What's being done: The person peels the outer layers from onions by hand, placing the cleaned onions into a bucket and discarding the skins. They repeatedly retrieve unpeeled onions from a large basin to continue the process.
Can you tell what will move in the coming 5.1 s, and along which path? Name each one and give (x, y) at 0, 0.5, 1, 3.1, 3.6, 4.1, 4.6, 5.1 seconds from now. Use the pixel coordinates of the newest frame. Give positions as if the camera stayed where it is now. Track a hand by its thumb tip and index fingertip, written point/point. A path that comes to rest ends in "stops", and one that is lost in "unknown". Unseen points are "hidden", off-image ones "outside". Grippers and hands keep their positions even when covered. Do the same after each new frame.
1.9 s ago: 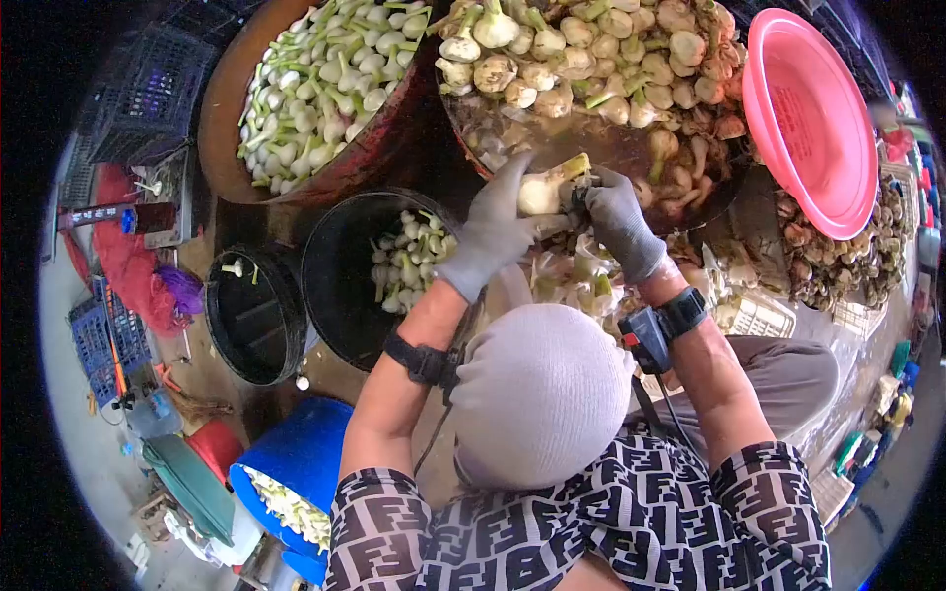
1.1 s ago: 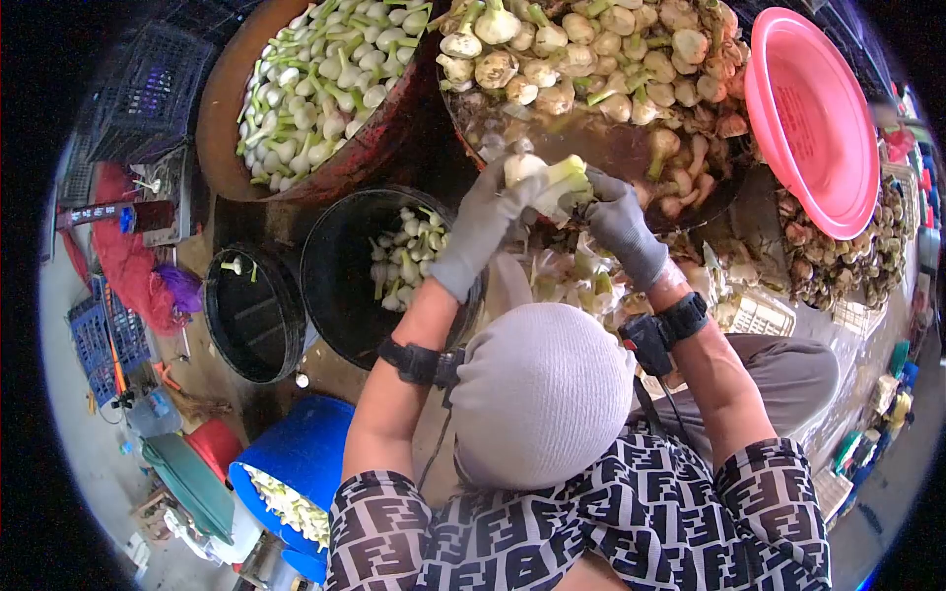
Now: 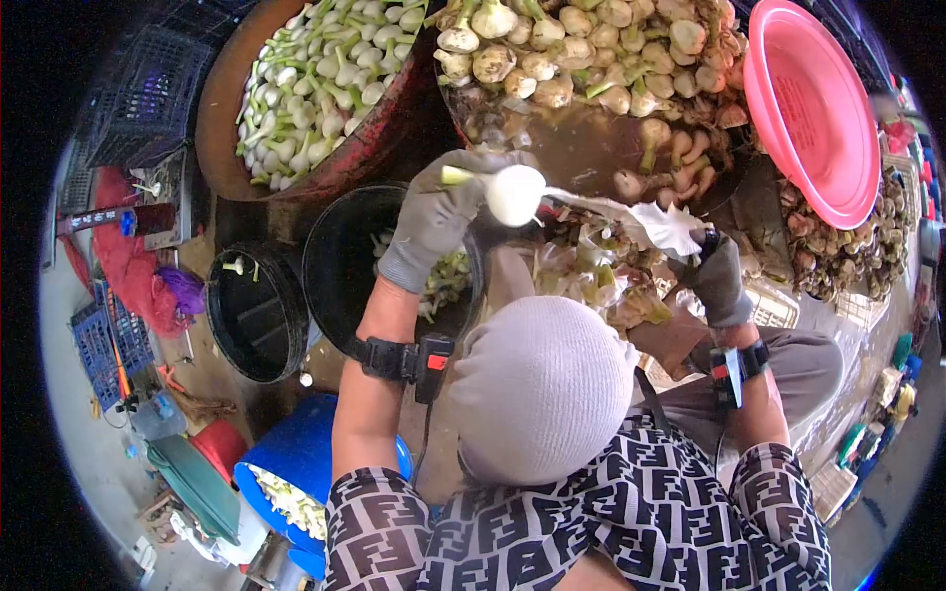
white onion with thick yellow-green stem: (511, 194) (515, 181) (363, 66) hidden hidden hidden hidden hidden
white onion with pale green stem: (628, 183) (628, 183) (631, 182) (527, 161) (527, 181) (343, 65) hidden hidden
large onion with bright green stem: (655, 136) (655, 136) (655, 136) (655, 136) (655, 136) (655, 136) (622, 136) (599, 186)
small dark-handled knife: (698, 245) (663, 232) (628, 219) (598, 196) (649, 203) (632, 202) (615, 202) (599, 202)
left hand: (490, 192)/(494, 165) (470, 172)/(483, 160) (341, 103)/(357, 91) (515, 159)/(531, 150) (506, 152)/(520, 151) (332, 106)/(362, 88) (505, 153)/(503, 130) (576, 225)/(566, 153)
right hand: (675, 248)/(685, 238) (602, 231)/(596, 187) (634, 193)/(628, 176) (576, 205)/(572, 194) (632, 206)/(630, 181) (674, 237)/(673, 216) (622, 167)/(623, 167) (595, 180)/(590, 189)

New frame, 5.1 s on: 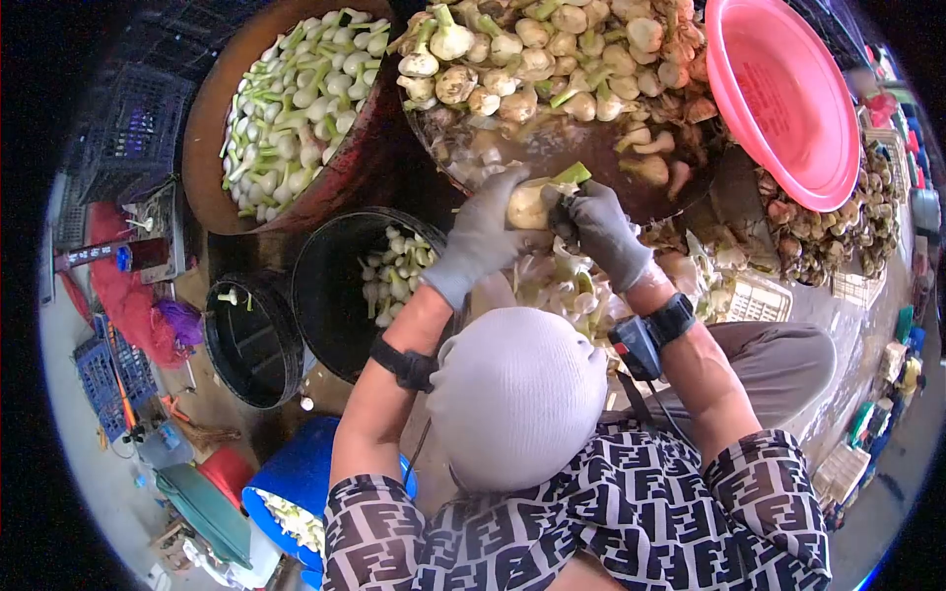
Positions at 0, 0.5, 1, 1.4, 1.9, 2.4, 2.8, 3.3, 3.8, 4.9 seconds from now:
large onion with bright green stem: (532, 204) (519, 208) (503, 196) (492, 221) (286, 117) hidden hidden hidden hidden hidden
white onion with thin stem: hidden hidden hidden hidden (527, 184) (553, 191) (519, 201) (518, 206) (496, 191) (438, 164)
small dark-handled knife: (560, 213) (568, 212) (577, 211) (655, 214) (618, 210) (579, 207) (546, 206) (548, 209) hidden hidden
left hand: (540, 237)/(524, 168) (512, 196)/(517, 175) (477, 173)/(486, 173) (474, 186)/(483, 179) (305, 148)/(329, 127) (436, 178)/(450, 164) (536, 226)/(513, 173) (527, 227)/(513, 178) (483, 178)/(501, 179) (403, 161)/(424, 153)
right hand: (554, 192)/(551, 201) (559, 212)/(549, 198) (550, 212)/(543, 196) (632, 227)/(634, 215) (616, 230)/(612, 205) (557, 186)/(555, 182) (532, 182)/(526, 182) (540, 200)/(533, 195) (527, 212)/(523, 194) (637, 273)/(634, 259)

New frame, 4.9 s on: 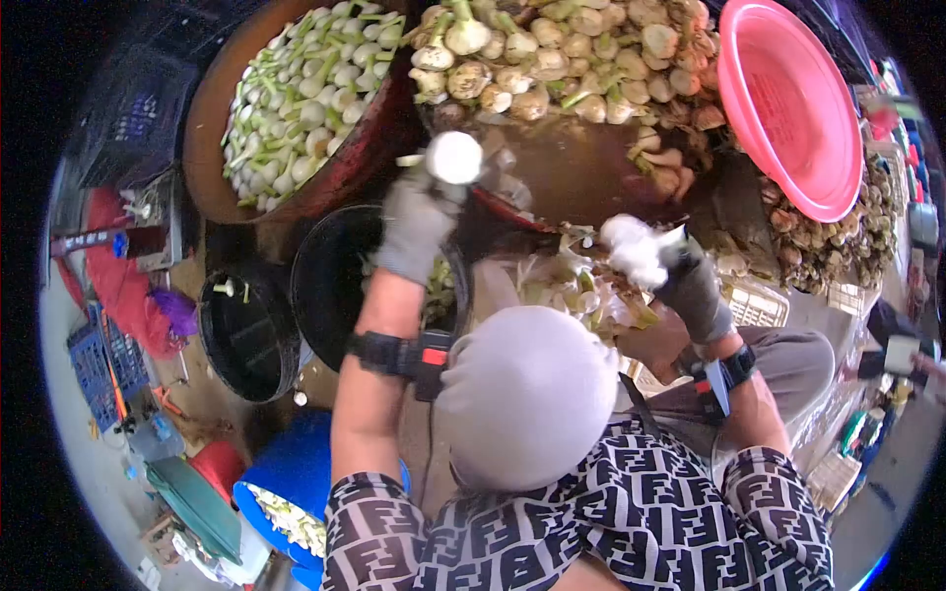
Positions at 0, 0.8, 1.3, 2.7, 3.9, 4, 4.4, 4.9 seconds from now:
tan onion with green stem: (665, 180) (612, 198) (544, 195) (504, 186) hidden hidden hidden hidden
small onion with green stem: hidden hidden hidden hidden (621, 156) (608, 163) (544, 194) (531, 210)
small dark-handled knife: hidden (627, 220) (577, 203) hidden hidden hidden (570, 202) hidden
left hand: (416, 153)/(438, 146) (499, 169)/(500, 148) (543, 225)/(532, 172) (522, 199)/(512, 171) (470, 156)/(478, 145) (517, 177)/(508, 145) (553, 222)/(537, 151) (550, 220)/(525, 157)
right hand: (644, 276)/(641, 262) (626, 185)/(629, 187) (567, 195)/(558, 187) (578, 208)/(574, 204) (635, 188)/(635, 189) (621, 184)/(621, 186) (560, 182)/(553, 176) (553, 211)/(546, 199)

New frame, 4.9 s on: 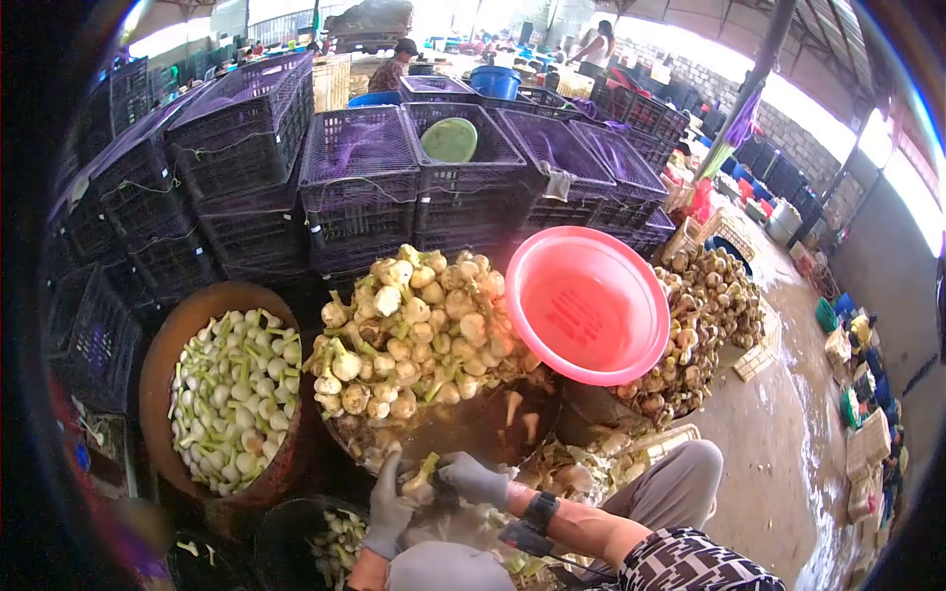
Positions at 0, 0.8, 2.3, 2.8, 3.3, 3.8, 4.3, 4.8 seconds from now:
small onion with green stem: (418, 485) (399, 488) (391, 486) hidden hidden hidden hidden hidden
small onion with pale stem: (513, 403) (513, 403) (513, 403) (479, 431) (437, 462) (415, 479) (411, 486) (404, 484)
left hand: (428, 488)/(401, 454) (378, 474)/(389, 473) (371, 481)/(379, 474) (342, 555)/(337, 553) (407, 485)/(389, 462) (424, 496)/(403, 469) (425, 502)/(405, 474) (392, 484)/(405, 479)
right hand: (435, 481)/(429, 474) (427, 491)/(416, 485) (423, 491)/(414, 485) (498, 420)/(501, 415) (442, 458)/(438, 453) (415, 470)/(413, 473) (416, 479)/(413, 484) (423, 483)/(415, 480)

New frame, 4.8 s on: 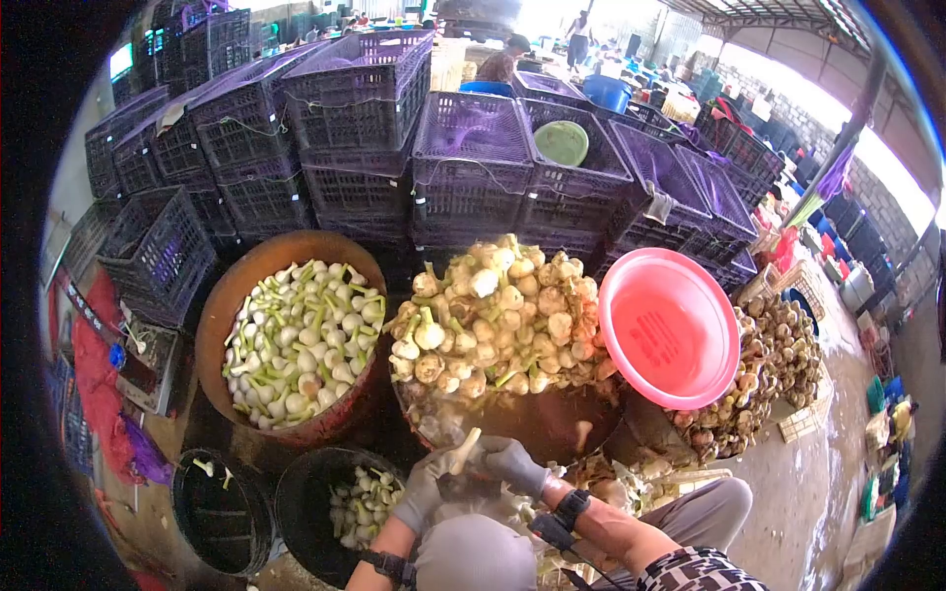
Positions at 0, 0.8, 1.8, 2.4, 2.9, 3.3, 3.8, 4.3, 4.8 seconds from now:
small onion with pale stem: (458, 458) (455, 455) (447, 459) (448, 464) (419, 460) (430, 460) (373, 540) hidden hidden
small dark-handled knife: hidden hidden hidden (469, 462) (463, 470) (458, 477) (476, 460) (492, 443) (484, 455)
left hand: (450, 455)/(462, 454) (449, 457)/(461, 451) (437, 460)/(438, 450) (448, 457)/(448, 450) (399, 452)/(415, 447) (414, 454)/(433, 450) (370, 523)/(367, 524) (419, 490)/(404, 461) (479, 475)/(454, 438)
right hand: (479, 461)/(471, 457) (481, 461)/(476, 461) (506, 460)/(505, 458) (468, 457)/(465, 444) (506, 503)/(504, 498) (451, 477)/(447, 475) (471, 450)/(469, 445) (486, 455)/(483, 446) (472, 449)/(471, 449)

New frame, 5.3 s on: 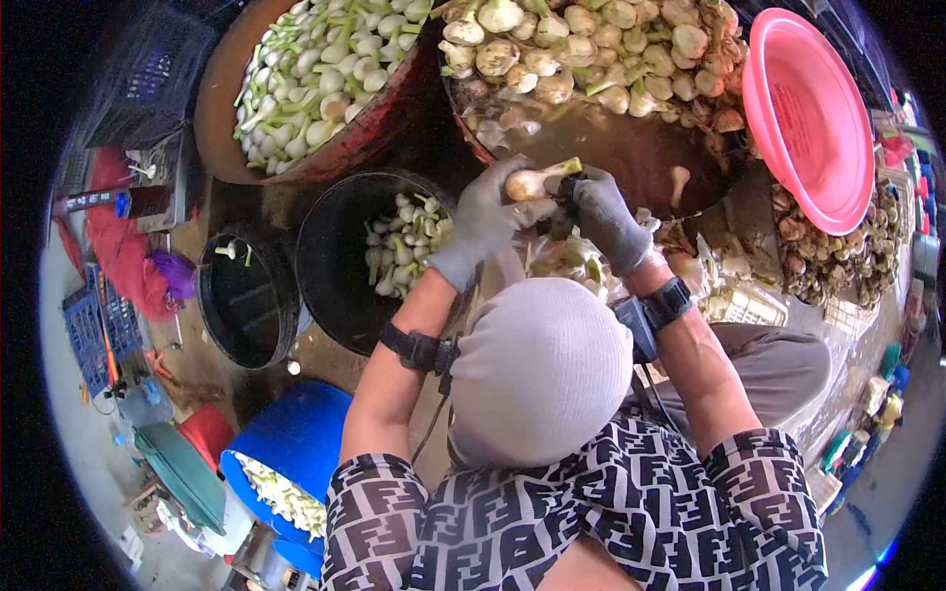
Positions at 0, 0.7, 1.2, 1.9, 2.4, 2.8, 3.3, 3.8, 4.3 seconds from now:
round brownish onion: (529, 183) (519, 187) (521, 186) (489, 157) (512, 167) hidden hidden hidden hidden
small slender onion: (678, 183) (678, 183) (678, 183) (678, 183) (678, 183) (637, 182) (572, 184) (554, 193) (542, 193)
small dark-handled knife: (565, 188) (588, 202) (611, 192) (601, 227) (593, 251) (606, 216) (620, 174) (581, 198) (568, 199)
left hand: (556, 207)/(533, 167) (504, 157)/(517, 168) (536, 172)/(529, 166) (454, 152)/(476, 146) (484, 146)/(493, 141) (398, 94)/(425, 91) (564, 190)/(573, 145) (560, 218)/(554, 166) (548, 213)/(540, 174)
right hand: (554, 185)/(548, 183) (568, 212)/(559, 206) (586, 205)/(580, 202) (650, 297)/(652, 273) (582, 240)/(574, 240) (668, 168)/(673, 175) (604, 181)/(590, 174) (571, 188)/(565, 196) (564, 191)/(555, 191)

